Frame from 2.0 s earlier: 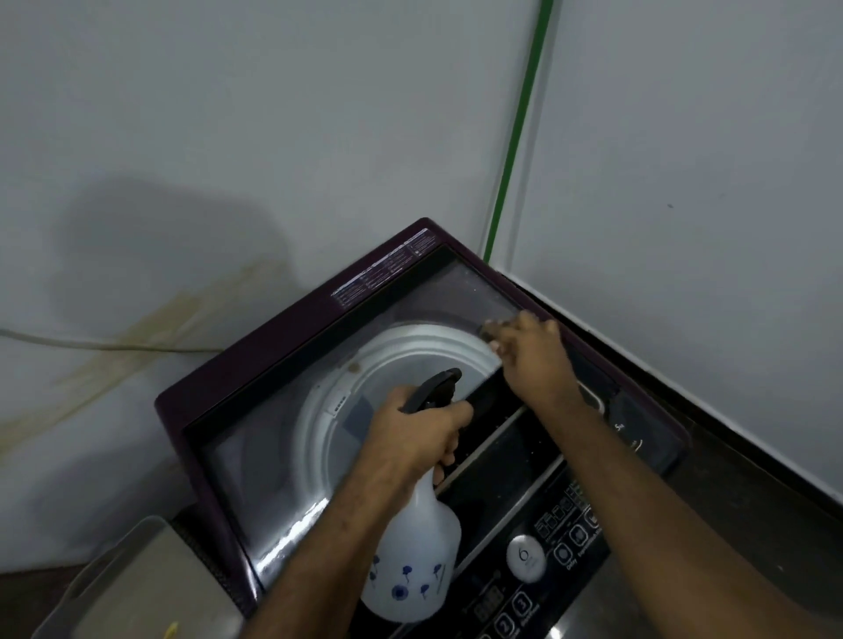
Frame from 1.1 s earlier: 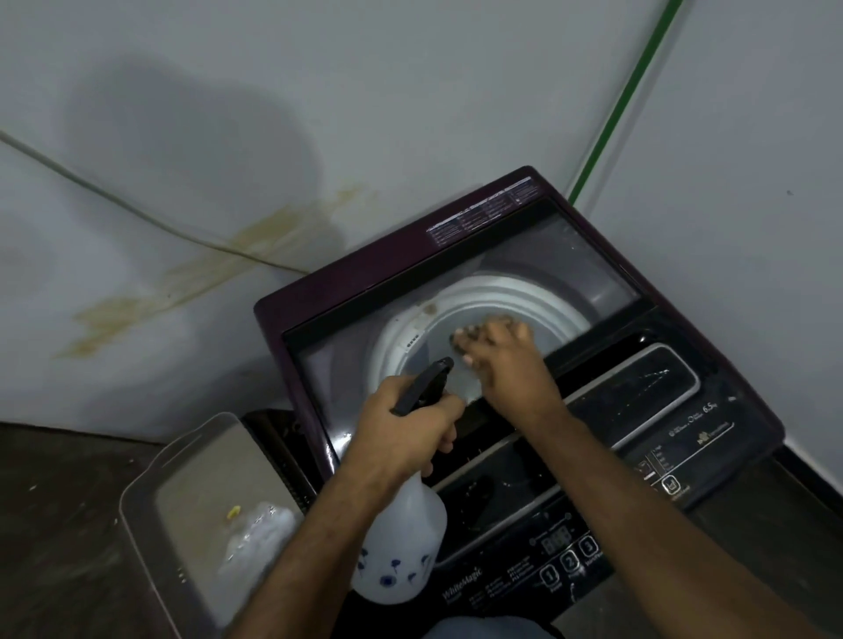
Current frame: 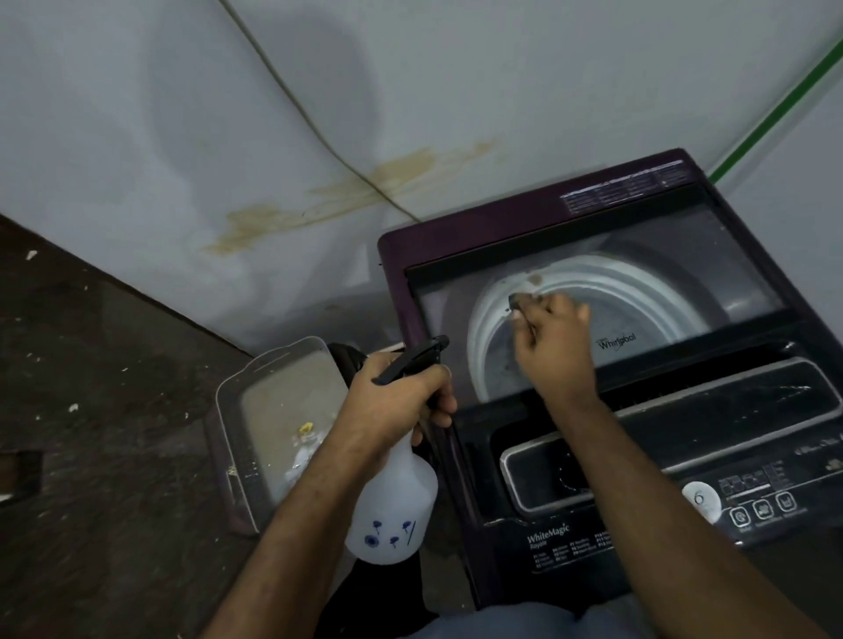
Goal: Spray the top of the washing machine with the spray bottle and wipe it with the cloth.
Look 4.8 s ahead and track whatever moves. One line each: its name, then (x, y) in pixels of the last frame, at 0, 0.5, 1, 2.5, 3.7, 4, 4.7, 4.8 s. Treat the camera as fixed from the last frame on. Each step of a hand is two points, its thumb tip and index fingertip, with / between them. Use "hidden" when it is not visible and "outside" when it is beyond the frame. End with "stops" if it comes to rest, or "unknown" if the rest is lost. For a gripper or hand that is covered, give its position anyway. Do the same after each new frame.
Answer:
white spray bottle with blue flowers: (398, 474) (376, 485) (390, 479) (633, 389) (421, 435) (472, 447) (569, 506) (553, 512)
beige checked cloth: (518, 304) (484, 323) (436, 311) (784, 262) (430, 298) (505, 321) (700, 381) (699, 383)
left hand: (443, 378)/(445, 392) (417, 385)/(422, 402) (430, 385)/(437, 401) (696, 316)/(703, 326) (451, 339)/(459, 353) (512, 356)/(519, 368) (637, 403)/(639, 424) (627, 410)/(628, 432)
right hand: (520, 319)/(520, 299) (494, 336)/(474, 318) (416, 354)/(398, 333) (742, 289)/(772, 265) (420, 337)/(406, 340) (495, 380)/(487, 375) (701, 316)/(684, 299) (714, 322)/(699, 304)

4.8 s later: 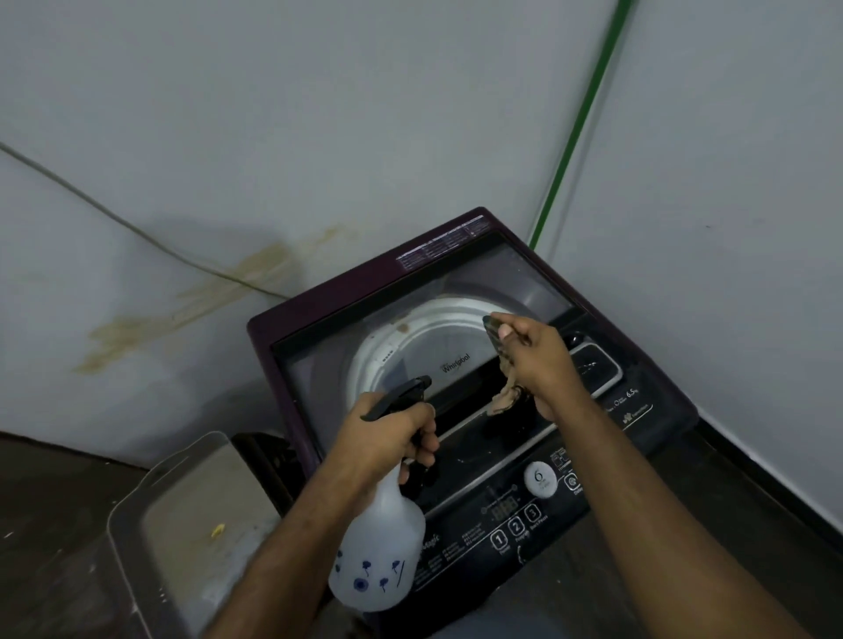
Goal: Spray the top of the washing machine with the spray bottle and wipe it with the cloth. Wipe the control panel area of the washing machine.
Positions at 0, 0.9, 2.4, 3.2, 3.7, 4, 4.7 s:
white spray bottle with blue flowers: (383, 518) outside outside (614, 538) (633, 532) (615, 558) (578, 611)
beige checked cloth: (506, 379) (443, 505) (552, 466) (655, 398) (591, 356) (567, 396) (526, 404)
left hand: (430, 414)/(434, 431) (325, 578)/(323, 602) (500, 517)/(495, 535) (611, 435)/(596, 439) (625, 430)/(610, 427) (600, 449)/(597, 454) (558, 487)/(562, 498)
right hand: (500, 330)/(489, 319) (447, 464)/(441, 459) (546, 425)/(536, 419) (650, 359)/(635, 354) (596, 361)/(582, 343) (579, 404)/(558, 395) (537, 441)/(512, 439)

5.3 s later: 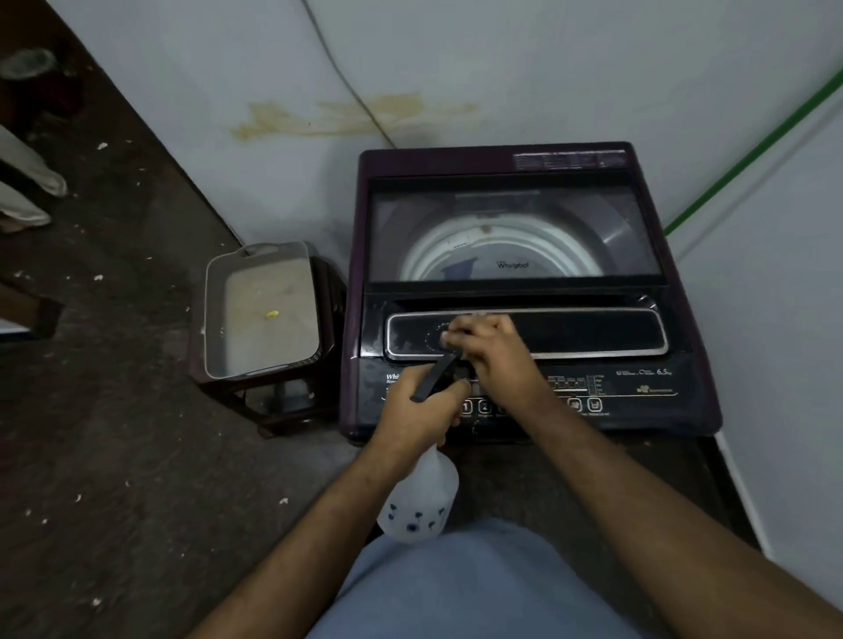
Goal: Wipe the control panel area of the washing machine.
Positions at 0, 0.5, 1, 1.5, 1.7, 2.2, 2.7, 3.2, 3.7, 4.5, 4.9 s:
white spray bottle with blue flowers: (424, 474) (366, 483) (354, 486) (445, 456) (492, 456) (510, 459) (371, 461) (363, 453) (314, 444) (264, 391) (279, 365)
beige checked cloth: (461, 327) (444, 336) (430, 309) (504, 316) (496, 320) (474, 330) (453, 341) (412, 335) (369, 329) (397, 301) hidden
left hand: (465, 383)/(464, 394) (400, 387)/(399, 398) (386, 391)/(385, 404) (480, 370)/(477, 382) (538, 375)/(523, 369) (556, 381)/(553, 392) (405, 372)/(407, 383) (383, 358)/(387, 369) (343, 355)/(338, 365) (310, 314)/(304, 334) (330, 294)/(324, 307)
right hand: (468, 351)/(445, 337) (455, 347)/(435, 335) (440, 318)/(422, 309) (525, 341)/(495, 321) (611, 321)/(581, 302) (580, 359)/(574, 308) (386, 325)/(381, 298) (400, 353)/(374, 346) (381, 335)/(367, 319) (349, 287)/(341, 259) (344, 302)/(347, 271)

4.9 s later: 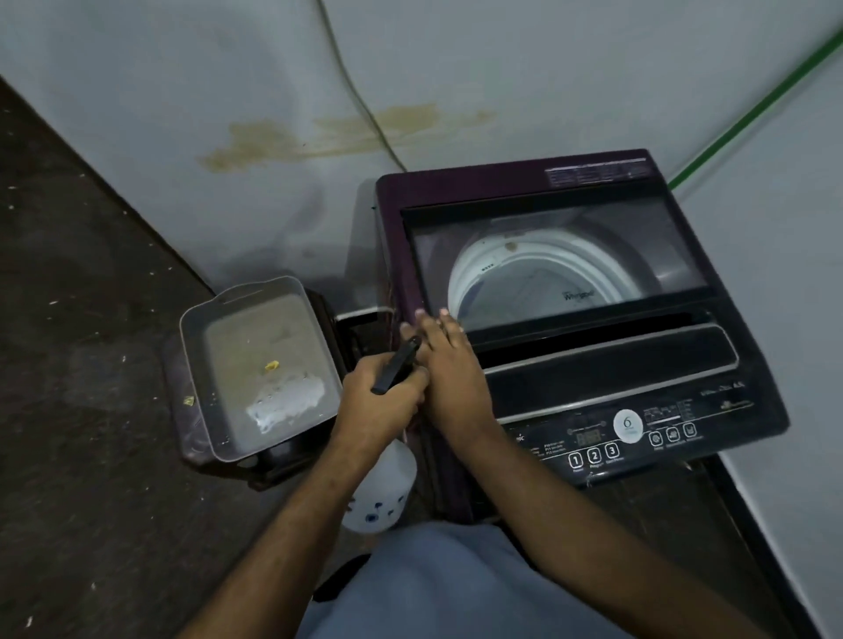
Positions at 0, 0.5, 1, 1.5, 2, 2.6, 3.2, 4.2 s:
white spray bottle with blue flowers: (386, 469) (471, 447) (674, 397) (739, 398) (741, 352) (734, 379) (733, 278) (576, 282)
left hand: (420, 368)/(422, 389) (498, 342)/(495, 364) (706, 313)/(685, 320) (754, 329)/(763, 344) (763, 277)/(776, 286) (766, 303)/(765, 312) (746, 214)/(760, 201) (579, 197)/(582, 203)
right hand: (413, 365)/(407, 326) (535, 313)/(509, 280) (701, 281)/(677, 254) (742, 366)/(732, 332) (684, 253)/(664, 236) (733, 340)/(724, 313) (643, 248)/(642, 219) (504, 169)/(485, 159)

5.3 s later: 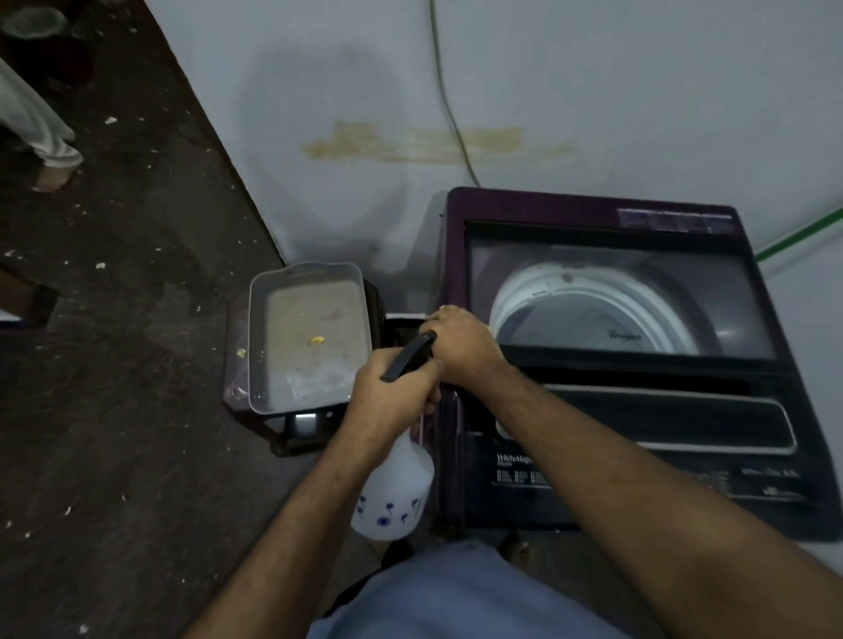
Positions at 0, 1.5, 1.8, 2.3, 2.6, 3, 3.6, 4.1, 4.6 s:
white spray bottle with blue flowers: (398, 468) outside outside outside outside outside outside outside outside
beige checked cloth: hidden (662, 613) (666, 601) (716, 620) outside outside outside outside outside
left hand: (434, 365)/(439, 385) (579, 550)/(562, 563) (570, 546)/(555, 548) (673, 562)/(635, 552) (692, 551)/(683, 562) (751, 559)/(738, 564) (777, 571)/(777, 573) (725, 568)/(723, 584) (778, 578)/(765, 584)
right hand: (426, 355)/(435, 358) (680, 528)/(666, 494) (681, 516)/(669, 488) (740, 533)/(740, 508) (793, 561)/(791, 532) (842, 577)/(835, 541) outside outside outside

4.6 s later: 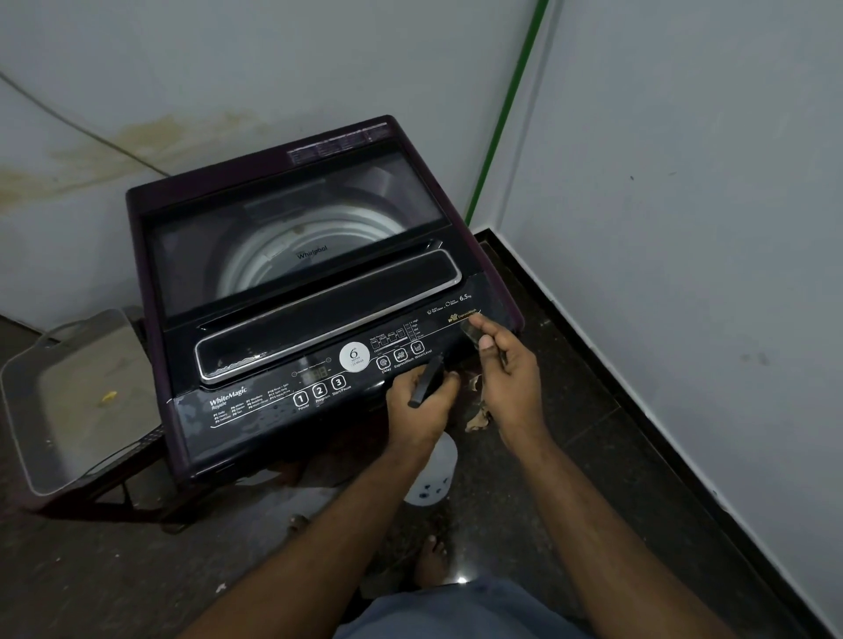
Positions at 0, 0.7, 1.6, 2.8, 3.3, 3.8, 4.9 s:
white spray bottle with blue flowers: (433, 458) (405, 456) (322, 506) (283, 537) (384, 492) (403, 526) (408, 527)
beige checked cloth: (478, 412) (448, 296) (336, 342) (265, 381) (362, 400) (451, 417) (473, 448)
left hand: (454, 376)/(449, 386) (415, 369)/(420, 386) (321, 414)/(328, 432) (262, 447)/(276, 461) (393, 397)/(398, 418) (424, 427)/(425, 452) (420, 448)/(415, 458)
right hand: (484, 339)/(473, 317) (453, 309)/(443, 292) (343, 353)/(330, 342) (272, 425)/(245, 413) (470, 313)/(446, 296) (465, 366)/(465, 322) (486, 418)/(477, 402)

